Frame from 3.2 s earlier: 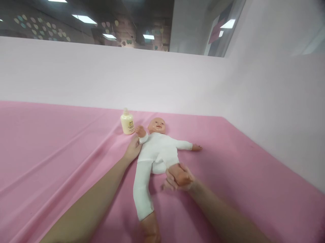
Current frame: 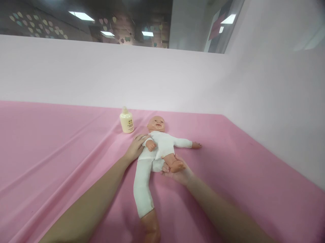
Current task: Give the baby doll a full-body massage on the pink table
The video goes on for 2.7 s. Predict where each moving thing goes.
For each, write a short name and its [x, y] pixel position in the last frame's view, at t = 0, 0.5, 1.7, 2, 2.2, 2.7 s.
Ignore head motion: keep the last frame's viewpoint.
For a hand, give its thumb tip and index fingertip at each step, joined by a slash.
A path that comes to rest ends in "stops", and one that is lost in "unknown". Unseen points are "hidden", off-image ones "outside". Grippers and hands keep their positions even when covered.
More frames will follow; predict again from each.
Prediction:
right hand: [174, 154]/[169, 162] [170, 164]/[163, 163] [171, 166]/[161, 162] [170, 169]/[161, 167] stops

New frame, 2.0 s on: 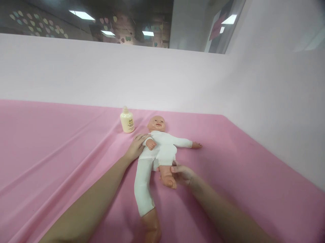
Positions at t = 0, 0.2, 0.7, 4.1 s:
right hand: [171, 169]/[161, 166] [171, 171]/[162, 168] [170, 171]/[162, 168] [182, 164]/[169, 178]

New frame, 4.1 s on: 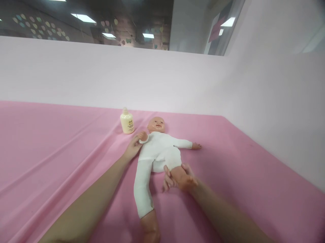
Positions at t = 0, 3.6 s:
left hand: [144, 141]/[145, 135] [130, 133]/[130, 130]
right hand: [181, 165]/[169, 179] [173, 177]/[159, 180]

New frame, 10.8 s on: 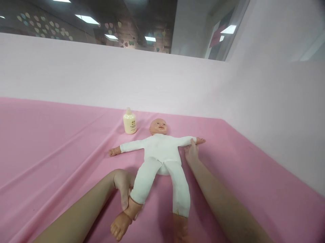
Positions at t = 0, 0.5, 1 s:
right hand: [192, 139]/[198, 135] [163, 152]/[161, 143] [198, 139]/[199, 137]

